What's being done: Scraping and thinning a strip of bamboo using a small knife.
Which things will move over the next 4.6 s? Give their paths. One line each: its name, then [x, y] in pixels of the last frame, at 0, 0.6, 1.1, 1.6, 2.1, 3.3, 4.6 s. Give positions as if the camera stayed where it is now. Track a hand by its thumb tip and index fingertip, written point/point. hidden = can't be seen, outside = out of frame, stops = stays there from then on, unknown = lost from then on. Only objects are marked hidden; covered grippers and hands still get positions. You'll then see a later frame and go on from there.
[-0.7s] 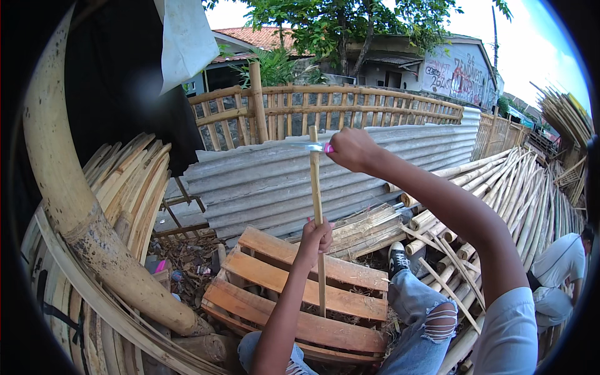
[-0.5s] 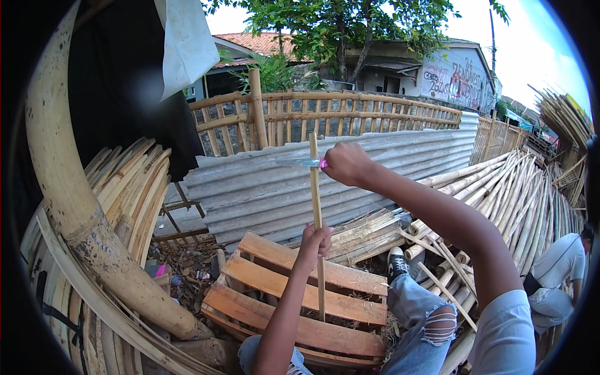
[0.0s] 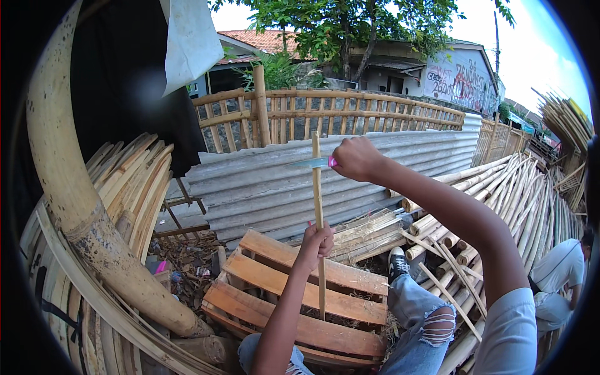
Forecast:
small pink-handled knife: [326, 162] [333, 138] [367, 91] [327, 161] [323, 166] [332, 163] [338, 161]
right hand: [338, 157]/[350, 158] [337, 149]/[349, 151] [363, 105]/[372, 115] [337, 165]/[349, 165] [335, 170]/[347, 170] [343, 157]/[351, 159] [347, 159]/[357, 162]

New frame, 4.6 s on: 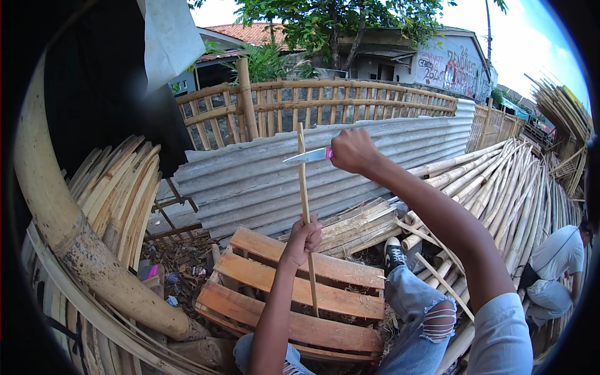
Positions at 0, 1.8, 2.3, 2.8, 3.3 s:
bamboo strip: [306, 212] [315, 213] [330, 214] stops
small pink-handled knife: [323, 154] [320, 154] [331, 175] [334, 181] [366, 131]
left hand: [321, 227]/[310, 235] [328, 225]/[316, 234] [341, 223]/[338, 233] [337, 222]/[334, 231] [341, 228]/[332, 238]
right hand: [333, 151]/[345, 153] [334, 147]/[342, 147] [342, 175]/[355, 174] [345, 181]/[358, 180] [368, 143]/[380, 152]

